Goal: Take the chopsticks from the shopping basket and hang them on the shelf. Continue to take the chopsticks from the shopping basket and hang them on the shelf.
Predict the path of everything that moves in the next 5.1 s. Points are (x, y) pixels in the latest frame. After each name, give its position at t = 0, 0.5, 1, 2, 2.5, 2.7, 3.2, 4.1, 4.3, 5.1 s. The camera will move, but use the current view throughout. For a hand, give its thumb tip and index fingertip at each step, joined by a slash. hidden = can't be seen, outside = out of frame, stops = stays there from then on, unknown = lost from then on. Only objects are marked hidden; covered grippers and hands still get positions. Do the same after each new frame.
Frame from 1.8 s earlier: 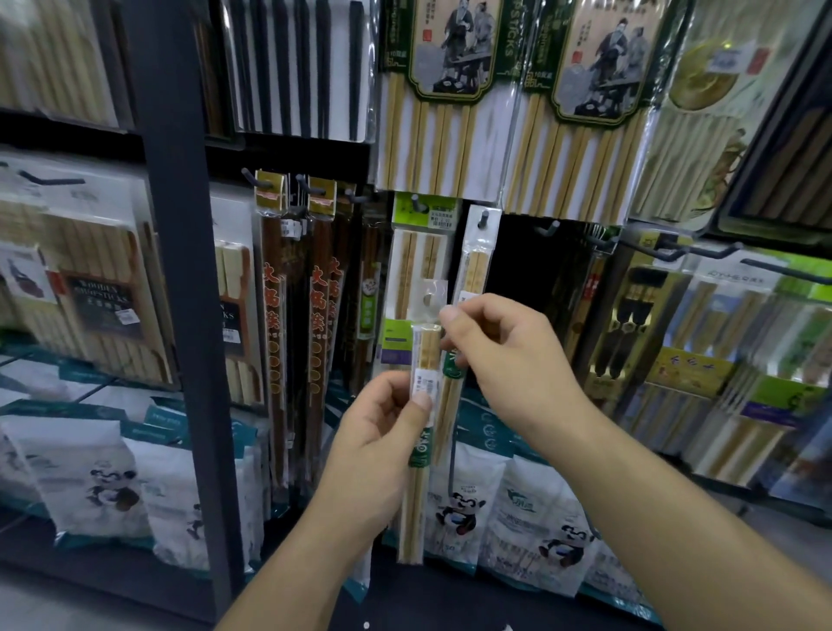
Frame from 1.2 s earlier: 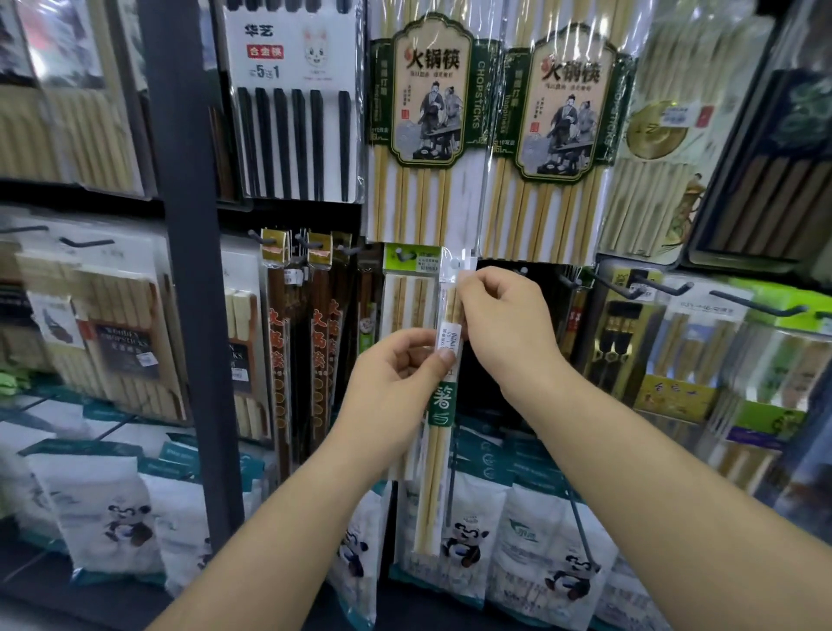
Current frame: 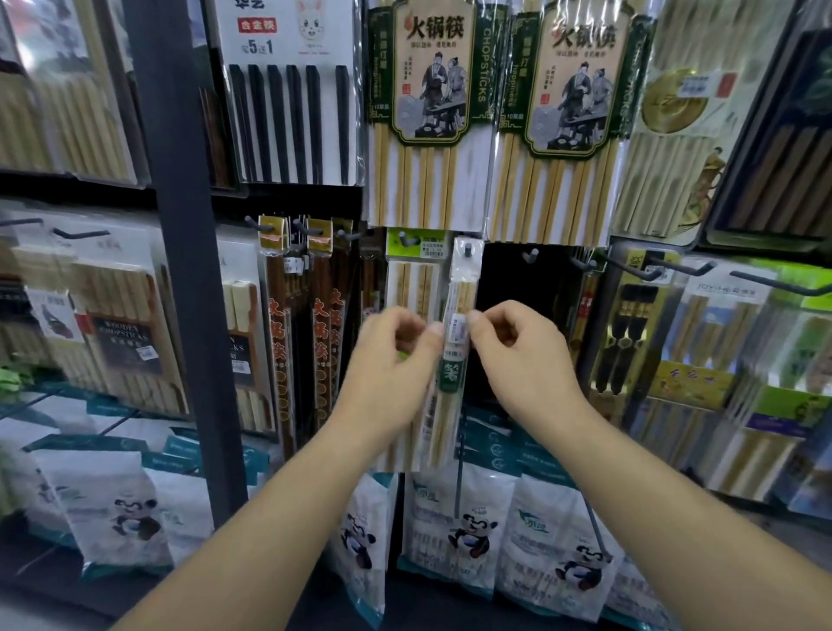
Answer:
green-label chopstick pack: (452, 358) (456, 353) (461, 339) hidden hidden hidden hidden hidden hidden hidden
left hand: (439, 324)/(433, 330) (463, 280)/(466, 284) (464, 290)/(475, 294) outside outside outside outside outside outside outside
right hand: (470, 310)/(473, 332) (428, 409)/(470, 337) (427, 404)/(463, 332) outside outside outside outside outside outside outside

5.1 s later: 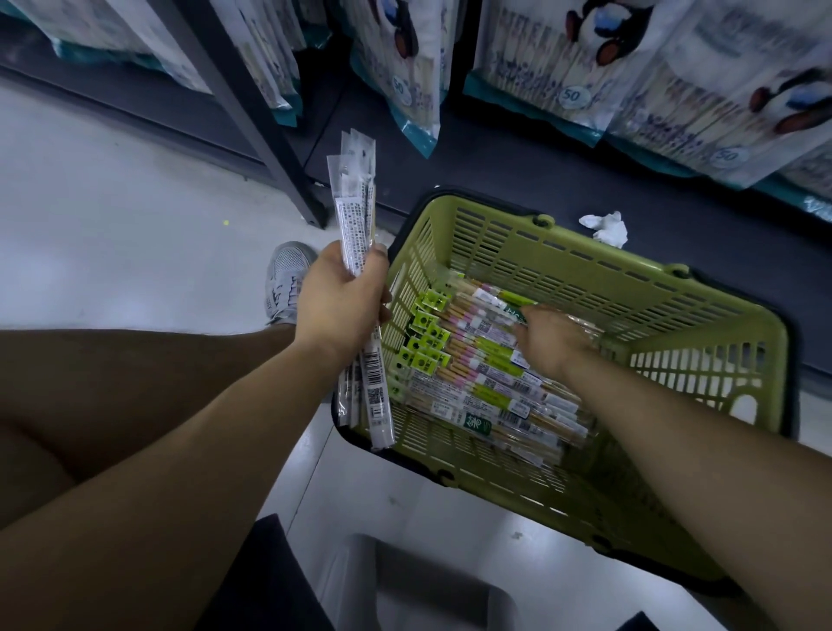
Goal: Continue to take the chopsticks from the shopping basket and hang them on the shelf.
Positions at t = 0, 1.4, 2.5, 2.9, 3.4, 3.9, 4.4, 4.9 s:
bunch of chopstick packs: (360, 289) (336, 318) (360, 319) hidden hidden hidden hidden hidden
green-label chopstick pack: (477, 424) (476, 419) (511, 331) (684, 174) hidden hidden hidden hidden
pink-banded chopstick pack with lime tag: hidden hidden (476, 319) (559, 220) hidden hidden hidden hidden
left hand: (373, 242)/(373, 261) (361, 284)/(354, 293) (403, 261)/(390, 263) (584, 95)/(585, 106) unknown
right hand: (515, 322)/(524, 328) (471, 432)/(470, 384) (484, 331)/(488, 324) (572, 173)/(546, 120) unknown

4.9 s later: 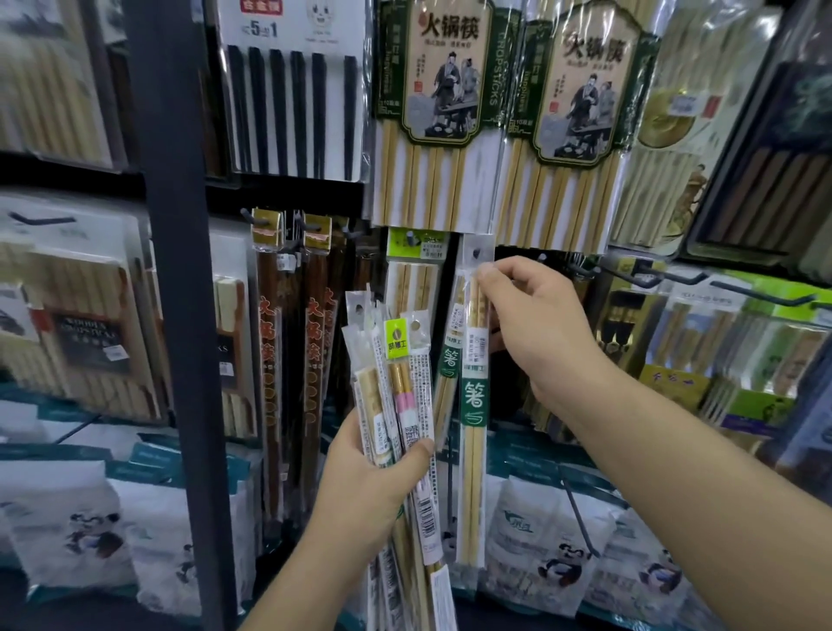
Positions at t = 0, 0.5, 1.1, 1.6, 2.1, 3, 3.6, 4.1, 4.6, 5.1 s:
green-label chopstick pack: (473, 401) (462, 394) (467, 316) (467, 316) (467, 316) (467, 316) hidden hidden hidden hidden
pink-banded chopstick pack with lime tag: (421, 488) (416, 489) (422, 491) (424, 488) (417, 486) (415, 485) (433, 482) (538, 408) (534, 413) (519, 384)
green-label chopstick pack: hidden hidden (443, 469) (460, 434) (483, 395) (467, 392) (474, 352) stops
left hand: (432, 434)/(412, 401) (425, 436)/(408, 403) (437, 441)/(425, 406) (434, 441)/(420, 417) (416, 442)/(403, 422) (416, 442)/(400, 423) (446, 444)/(429, 409) (437, 442)/(430, 430) stops
right hand: (482, 267)/(467, 289) (478, 269)/(478, 304) (433, 347)/(432, 363) (445, 349)/(456, 333) (471, 279)/(465, 289) (475, 272)/(472, 289) (405, 376)/(418, 380) (550, 289)/(539, 317) (545, 275)/(537, 308) (538, 279)/(522, 319)

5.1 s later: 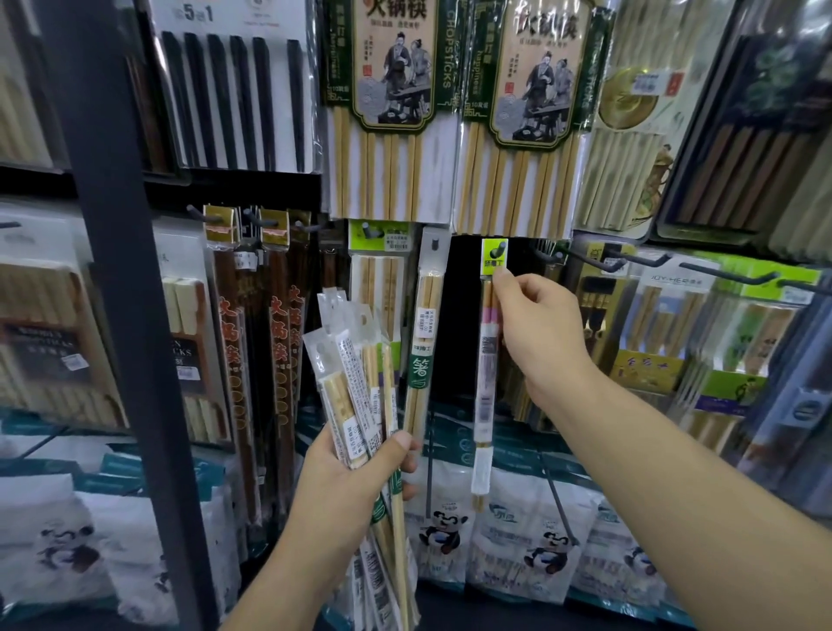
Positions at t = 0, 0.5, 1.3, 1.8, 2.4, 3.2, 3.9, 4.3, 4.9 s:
bunch of chopstick packs: (368, 475) (369, 469) (351, 463) (335, 466) (351, 482) (347, 478) (358, 484) (356, 489) (344, 473)
pink-banded chopstick pack with lime tag: (486, 375) (455, 384) stops
green-label chopstick pack: (394, 479) (404, 475) (424, 388) (420, 390) (422, 327) hidden hidden hidden hidden
green-label chopstick pack: hidden hidden hidden hidden (380, 441) (423, 386) (415, 376) (415, 376) hidden
green-label chopstick pack: hidden hidden hidden hidden hidden hidden hidden (374, 475) (418, 387)
left hand: (401, 436)/(396, 426) (412, 438)/(407, 414) (382, 431)/(375, 424) (368, 430)/(360, 420) (398, 448)/(395, 439) (375, 448)/(377, 470) (406, 445)/(393, 449) (425, 445)/(397, 402) (370, 418)/(367, 444)
right hand: (503, 267)/(490, 309) (399, 370)/(399, 374) (428, 274)/(430, 308) (428, 279)/(433, 313) (359, 359)/(369, 373) (437, 256)/(438, 301) (380, 339)/(393, 351) (355, 377)/(376, 383) (426, 286)/(425, 315)

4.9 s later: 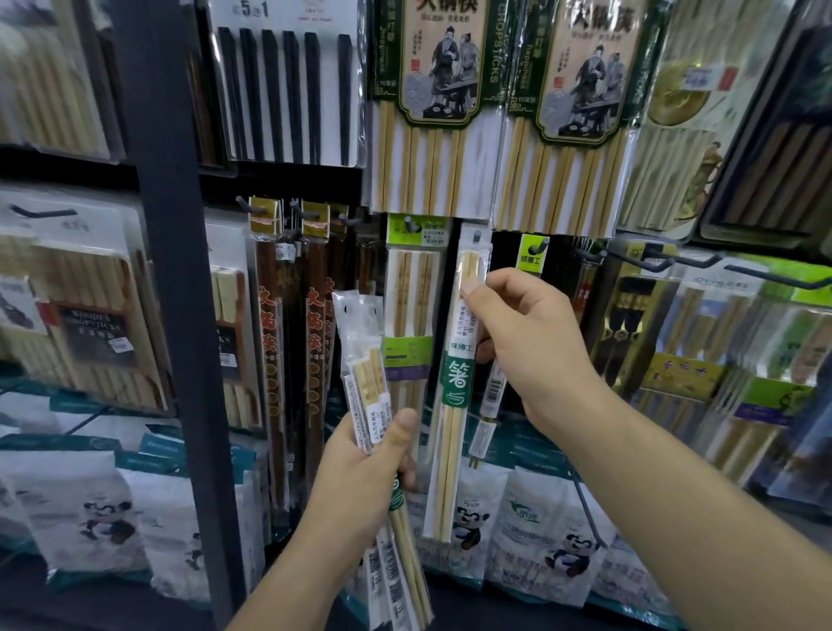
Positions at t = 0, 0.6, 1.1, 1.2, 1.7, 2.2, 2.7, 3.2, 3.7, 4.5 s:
bunch of chopstick packs: (381, 462) (385, 465) (389, 465) (388, 465) (385, 462) (381, 469) (384, 470) (384, 466) (394, 477) (376, 465)
green-label chopstick pack: (456, 381) (452, 389) (461, 376) (461, 377) (459, 387) (462, 320) (462, 320) hidden hidden hidden
green-label chopstick pack: hidden hidden hidden hidden hidden hidden (430, 476) (449, 399) (444, 416) (473, 391)
green-label chopstick pack: hidden hidden hidden hidden hidden (391, 499) (396, 500) (393, 499) (393, 528) (381, 508)
left hand: (408, 409)/(402, 435) (382, 399)/(404, 427) (391, 400)/(407, 411) (391, 401)/(407, 411) (395, 399)/(410, 407) (422, 411)/(420, 414) (433, 408)/(426, 391) (428, 415)/(419, 426) (461, 458)/(450, 450) (391, 396)/(408, 432)
right hand: (467, 281)/(464, 310) (457, 285)/(459, 317) (472, 274)/(467, 300) (469, 273)/(467, 302) (467, 279)/(470, 316) (414, 346)/(425, 369) (431, 359)/(437, 377) (459, 282)/(451, 291) (447, 292)/(436, 297) (478, 259)/(453, 302)

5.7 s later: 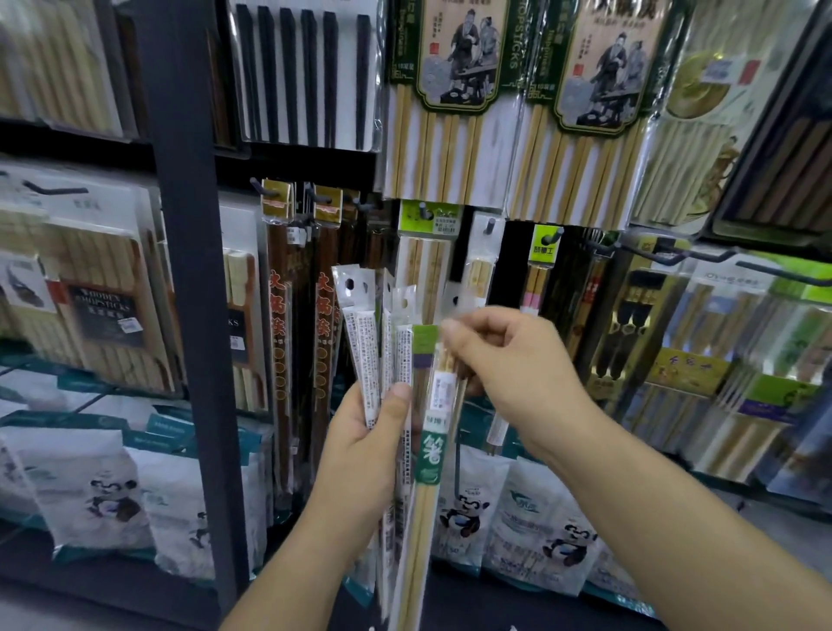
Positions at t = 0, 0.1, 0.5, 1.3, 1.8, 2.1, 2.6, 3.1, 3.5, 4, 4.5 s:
bunch of chopstick packs: (386, 442) (387, 442) (390, 440) (388, 437) (388, 438) (386, 439) (390, 431) (388, 426) (383, 443) (406, 445) (400, 428)
green-label chopstick pack: (430, 458) (445, 424) (463, 371) (465, 370) (465, 370) (465, 370) (465, 370) hidden hidden hidden hidden
green-label chopstick pack: (403, 442) (401, 448) (402, 446) (418, 450) (460, 374) (470, 371) (446, 337) (446, 337) (446, 337) (446, 337) hidden
green-label chopstick pack: hidden hidden hidden hidden hidden hidden (407, 444) (441, 407) (456, 382) (475, 367) (419, 324)
left hand: (404, 384)/(419, 370) (403, 383)/(420, 391) (406, 385)/(417, 400) (430, 398)/(439, 389) (412, 394)/(425, 412) (409, 394)/(421, 413) (426, 397)/(439, 406) (420, 395)/(434, 407) (378, 373)/(419, 412) (416, 395)/(424, 413) (433, 397)/(430, 387)
right hand: (445, 322)/(440, 333) (477, 281)/(461, 302) (498, 234)/(494, 272) (437, 307)/(442, 334) (507, 219)/(502, 256) (505, 224)/(501, 256) (445, 298)/(443, 324) (479, 267)/(475, 303) (501, 228)/(515, 271) (499, 239)/(509, 283) (426, 314)/(419, 336)

